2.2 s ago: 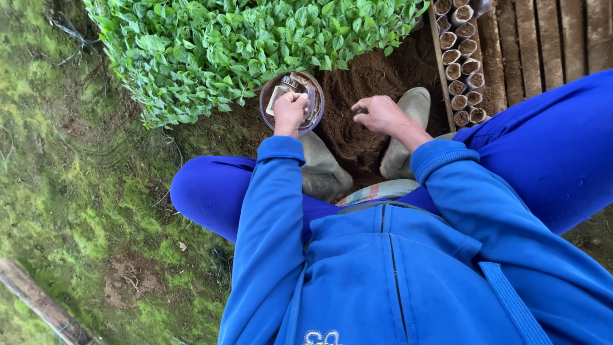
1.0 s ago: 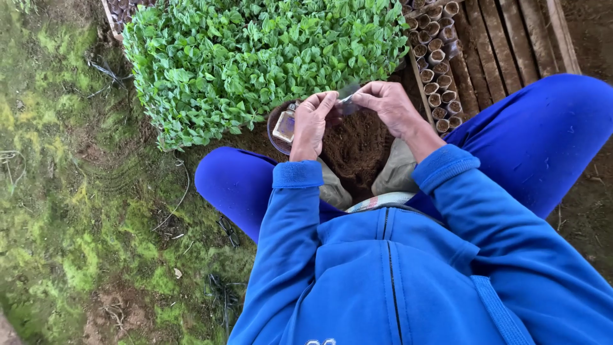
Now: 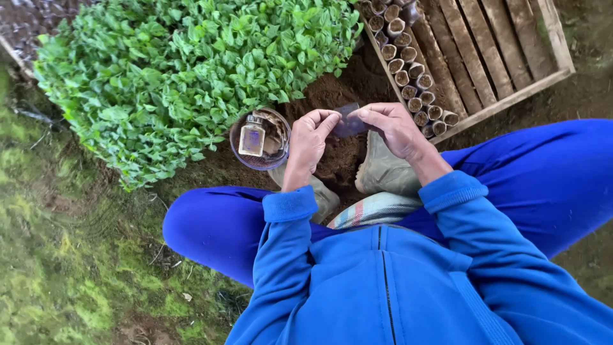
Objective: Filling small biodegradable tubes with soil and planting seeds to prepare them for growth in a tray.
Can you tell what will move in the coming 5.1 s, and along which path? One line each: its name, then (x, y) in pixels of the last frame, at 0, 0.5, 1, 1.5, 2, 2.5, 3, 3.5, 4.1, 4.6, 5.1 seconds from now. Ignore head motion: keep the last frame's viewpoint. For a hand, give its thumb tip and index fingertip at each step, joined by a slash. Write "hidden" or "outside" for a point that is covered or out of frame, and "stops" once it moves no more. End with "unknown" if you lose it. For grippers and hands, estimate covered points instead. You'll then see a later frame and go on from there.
small translucent plastic seedling tube: (348, 120) (338, 126) (347, 124) (347, 127) (352, 125) (350, 126) (350, 123) (349, 126) (341, 138) (347, 132) (351, 133)
left hand: (333, 116)/(337, 116) (328, 123)/(330, 123) (336, 120)/(339, 121) (337, 123)/(340, 123) (354, 132)/(349, 131) (349, 130)/(348, 132) (361, 128)/(353, 130) (346, 134)/(343, 133) (335, 138)/(333, 136) (343, 132)/(341, 130) (346, 133)/(348, 131)
right hand: (360, 115)/(350, 117) (356, 119)/(349, 123) (352, 122)/(347, 120) (353, 126)/(349, 124) (351, 133)/(354, 129) (354, 129)/(356, 131) (358, 127)/(355, 126) (356, 128)/(355, 124) (364, 160)/(368, 135) (366, 143)/(363, 136) (371, 140)/(352, 128)

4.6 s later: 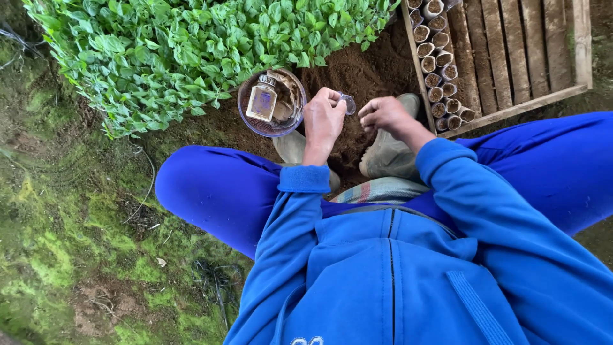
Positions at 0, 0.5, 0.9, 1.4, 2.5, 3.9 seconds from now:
small translucent plastic seedling tube: (347, 104) (350, 106) (354, 102) (353, 106) (342, 99) (362, 108)
left hand: (342, 104)/(340, 102) (345, 106)/(347, 104) (348, 103)/(348, 102) (346, 109)/(347, 106) (339, 104)/(334, 90) (350, 90)/(358, 88)
right hand: (361, 123)/(360, 115) (369, 116)/(352, 100) (368, 110)/(355, 94) (360, 107)/(357, 100) (364, 109)/(359, 102) (372, 107)/(372, 105)

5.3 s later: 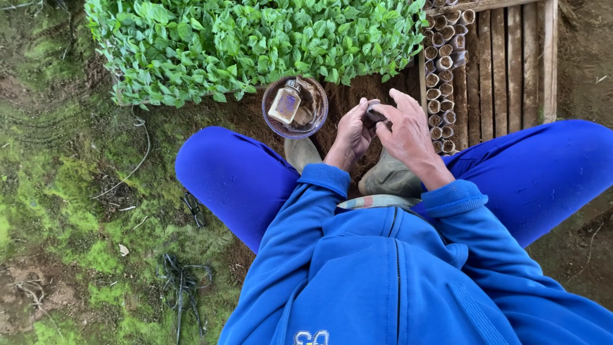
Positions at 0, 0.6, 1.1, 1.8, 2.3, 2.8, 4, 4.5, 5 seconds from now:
small translucent plastic seedling tube: (374, 115) (364, 114) (361, 111) (370, 108) stops
left hand: (364, 98)/(375, 100) (354, 101)/(363, 103) (350, 97)/(360, 99) (360, 89)/(371, 93) (366, 92)/(376, 95) (368, 92)/(378, 96) (364, 88)/(375, 89) (364, 88)/(378, 88) (365, 89)/(375, 80)
right hand: (380, 126)/(374, 111) (381, 127)/(382, 115) (360, 167)/(360, 165) (404, 115)/(396, 99) (393, 112)/(379, 98) (396, 114)/(380, 103) (376, 119)/(379, 107) (386, 116)/(380, 114) (375, 112)/(382, 104)

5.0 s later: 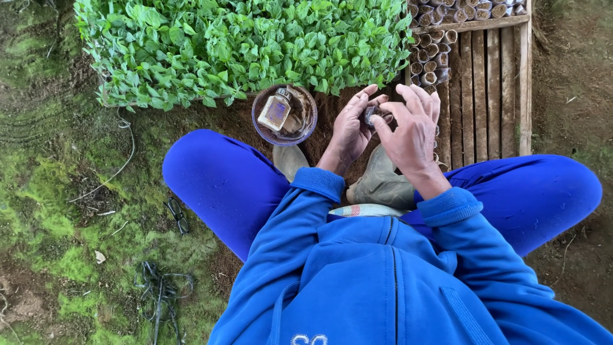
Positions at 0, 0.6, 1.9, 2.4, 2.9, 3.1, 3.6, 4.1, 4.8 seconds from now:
small translucent plastic seedling tube: (371, 116) (374, 120) (377, 118) (377, 116) (378, 116) (378, 116) (374, 116) (360, 107) (348, 99)
left hand: (363, 95)/(373, 87) (370, 98)/(378, 88) (365, 93)/(381, 101) (365, 95)/(381, 99) (368, 96)/(380, 99) (367, 96)/(379, 100) (359, 97)/(379, 100) (343, 90)/(358, 90) (332, 84)/(345, 83)
right hand: (375, 117)/(382, 108) (378, 119)/(385, 110) (383, 127)/(384, 115) (384, 124)/(388, 117) (381, 126)/(384, 117) (380, 126)/(383, 116) (376, 124)/(377, 114) (383, 120)/(383, 111) (336, 158)/(350, 134)

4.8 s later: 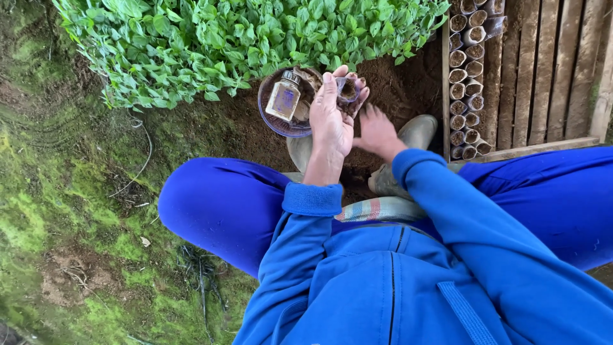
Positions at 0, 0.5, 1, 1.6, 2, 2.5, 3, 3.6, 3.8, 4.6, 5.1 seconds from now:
small translucent plastic seedling tube: (347, 91) (352, 92) (362, 89) (365, 96) (367, 94) (365, 102) (366, 103) (365, 100) (365, 102) (359, 91) (359, 85)
left hand: (325, 75)/(342, 68) (331, 73)/(353, 71) (340, 67)/(363, 69) (348, 72)/(369, 76) (347, 72)/(368, 76) (348, 73)/(372, 74) (348, 75)/(372, 75) (344, 74)/(369, 72) (344, 75)/(370, 73) (336, 70)/(361, 68) (335, 69)/(358, 61)
right hand: (347, 142)/(363, 110) (360, 147)/(360, 141) (399, 115)/(389, 94) (380, 112)/(362, 97) (378, 123)/(358, 96) (387, 133)/(368, 106) (383, 129)/(362, 102) (379, 129)/(363, 108) (377, 129)/(361, 108) (394, 106)/(372, 88) (358, 164)/(358, 149)

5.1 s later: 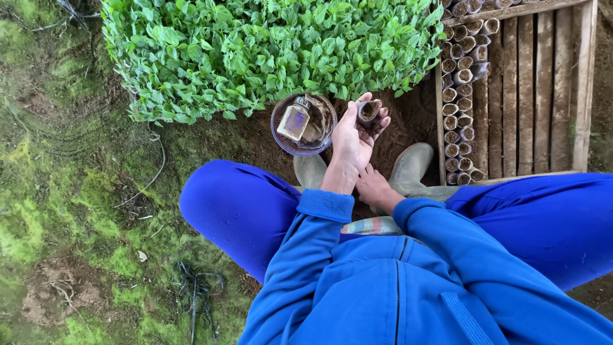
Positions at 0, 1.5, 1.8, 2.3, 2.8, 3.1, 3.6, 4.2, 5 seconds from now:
small translucent plastic seedling tube: (368, 114) (381, 120) (381, 120) (381, 124) (385, 126) (385, 123) (387, 123) (391, 124) (382, 124)
left hand: (348, 100)/(367, 94) (364, 99)/(381, 103) (364, 102)/(383, 103) (366, 99)/(384, 98) (371, 101)/(389, 102) (373, 99)/(391, 102) (374, 100)/(393, 102) (377, 101)/(391, 100) (363, 100)/(381, 95)
right hand: (361, 191)/(360, 177) (385, 138)/(372, 124) (388, 138)/(371, 121) (396, 151)/(379, 127) (399, 148)/(382, 122) (396, 141)/(389, 125) (387, 141)/(391, 132) (386, 138)/(391, 135) (383, 143)/(382, 128)

